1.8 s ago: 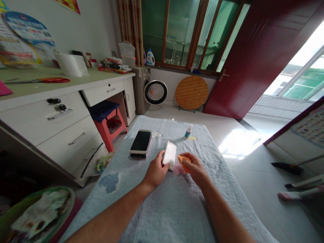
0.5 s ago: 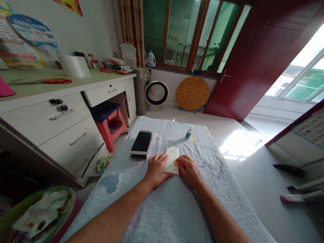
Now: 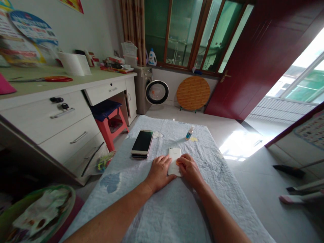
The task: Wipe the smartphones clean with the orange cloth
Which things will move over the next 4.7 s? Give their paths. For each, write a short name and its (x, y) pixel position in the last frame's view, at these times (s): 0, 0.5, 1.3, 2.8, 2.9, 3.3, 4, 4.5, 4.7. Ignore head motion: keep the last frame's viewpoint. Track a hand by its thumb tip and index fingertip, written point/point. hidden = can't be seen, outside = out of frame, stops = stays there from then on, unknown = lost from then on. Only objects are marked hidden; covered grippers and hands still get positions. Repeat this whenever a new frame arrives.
orange cloth: (178, 163) (181, 167) (177, 175) (180, 160) (180, 153) (178, 146) (168, 147) (178, 147) (171, 146)
right hand: (180, 163)/(176, 164) (184, 168)/(178, 168) (180, 176)/(175, 178) (182, 159)/(179, 159) (181, 153)/(179, 152) (180, 147)/(177, 147) (170, 146)/(167, 147) (180, 147)/(176, 149) (172, 146)/(169, 148)

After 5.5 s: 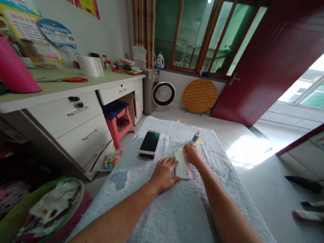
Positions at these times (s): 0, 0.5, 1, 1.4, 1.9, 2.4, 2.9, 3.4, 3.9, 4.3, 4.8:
orange cloth: (185, 151) (184, 159) (177, 151) (177, 156) (181, 153) (173, 150) (173, 151) (172, 151) (172, 152) (173, 149) (185, 149)
left hand: (181, 180)/(179, 162) (181, 180)/(180, 163) (182, 180)/(181, 162) (182, 179)/(180, 162) (181, 179)/(179, 165) (180, 179)/(178, 163) (178, 178)/(171, 152) (177, 176)/(171, 152) (180, 178)/(181, 163) stops
right hand: (186, 150)/(183, 151) (186, 159)/(183, 160) (177, 150)/(175, 150) (178, 155)/(176, 157) (181, 152)/(179, 152) (174, 149)/(172, 151) (174, 160)/(172, 163) (174, 173)/(172, 176) (173, 153)/(171, 154) (174, 148)/(172, 149) (186, 149)/(183, 151)

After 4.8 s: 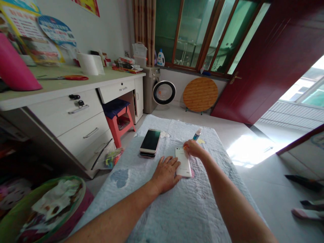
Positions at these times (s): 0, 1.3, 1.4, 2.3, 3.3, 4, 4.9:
orange cloth: (185, 147) (188, 153) (189, 155) (190, 177) hidden (182, 170) hidden
left hand: (182, 176)/(181, 164) (182, 176)/(182, 164) (182, 176)/(181, 164) (181, 176)/(181, 164) (173, 168)/(181, 163) (180, 177)/(181, 162) (179, 175)/(177, 152)
right hand: (187, 148)/(184, 150) (191, 152)/(188, 152) (191, 154)/(188, 154) (192, 178)/(190, 179) (176, 175)/(175, 174) (184, 168)/(182, 171) (178, 163)/(175, 164)

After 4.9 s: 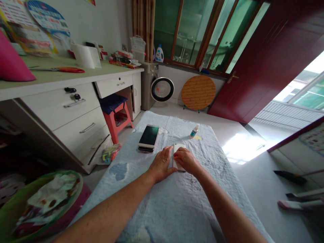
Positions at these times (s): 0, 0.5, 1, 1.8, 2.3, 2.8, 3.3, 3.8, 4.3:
orange cloth: hidden hidden (179, 143) (180, 164) (182, 143) (185, 159) (185, 165) (182, 144) hidden
left hand: (176, 169)/(174, 147) (175, 169)/(174, 148) (177, 169)/(178, 156) (177, 169)/(178, 157) (178, 169)/(178, 156) (177, 169)/(177, 157) (177, 169)/(177, 157) (177, 169)/(178, 157) (175, 168)/(172, 146)
right hand: (176, 158)/(173, 159) (175, 154)/(172, 156) (181, 143)/(178, 143) (181, 163)/(178, 166) (183, 144)/(180, 144) (187, 160)/(183, 158) (186, 165)/(183, 165) (182, 144)/(180, 144) (172, 152)/(171, 154)

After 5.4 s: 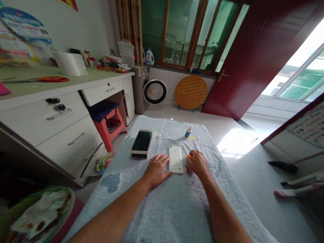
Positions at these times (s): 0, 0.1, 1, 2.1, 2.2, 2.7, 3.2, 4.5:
white smartphone: (176, 159) (176, 159) (175, 158) (177, 156) (183, 151) (207, 150) (206, 155) (207, 154)
orange cloth: (190, 156) (190, 157) (193, 163) stops
left hand: (172, 173)/(171, 159) (171, 173)/(170, 158) (164, 167)/(170, 154) (169, 163)/(170, 152) (168, 163)/(169, 152) (168, 164)/(169, 155) stops
right hand: (189, 156)/(189, 157) (188, 157)/(189, 158) (167, 167)/(173, 160) (184, 155)/(181, 149) (191, 152)/(187, 146) (214, 151)/(212, 147) (212, 156)/(212, 153) (204, 154)/(212, 150)

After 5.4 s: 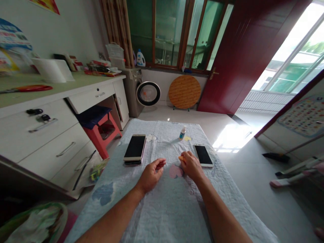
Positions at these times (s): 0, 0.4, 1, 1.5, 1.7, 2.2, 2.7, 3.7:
orange cloth: (182, 159) (180, 159) (179, 159) (180, 158) (182, 158) (181, 156) (176, 155) (176, 167)
large gold-edged smartphone: (135, 146) (135, 146) (137, 146) (151, 145) (164, 157) (166, 163) (169, 166) (170, 165)
left hand: (164, 169)/(167, 161) (150, 155)/(150, 144) (142, 154)/(130, 143) (154, 158)/(146, 141) (165, 169)/(161, 152) (173, 181)/(164, 160) (168, 181)/(168, 161) (172, 181)/(168, 164)
right hand: (181, 158)/(180, 159) (180, 158)/(177, 159) (178, 159)/(177, 160) (179, 158)/(178, 158) (181, 158)/(179, 156) (179, 155)/(177, 154) (177, 155)/(175, 154) (177, 168)/(174, 167)

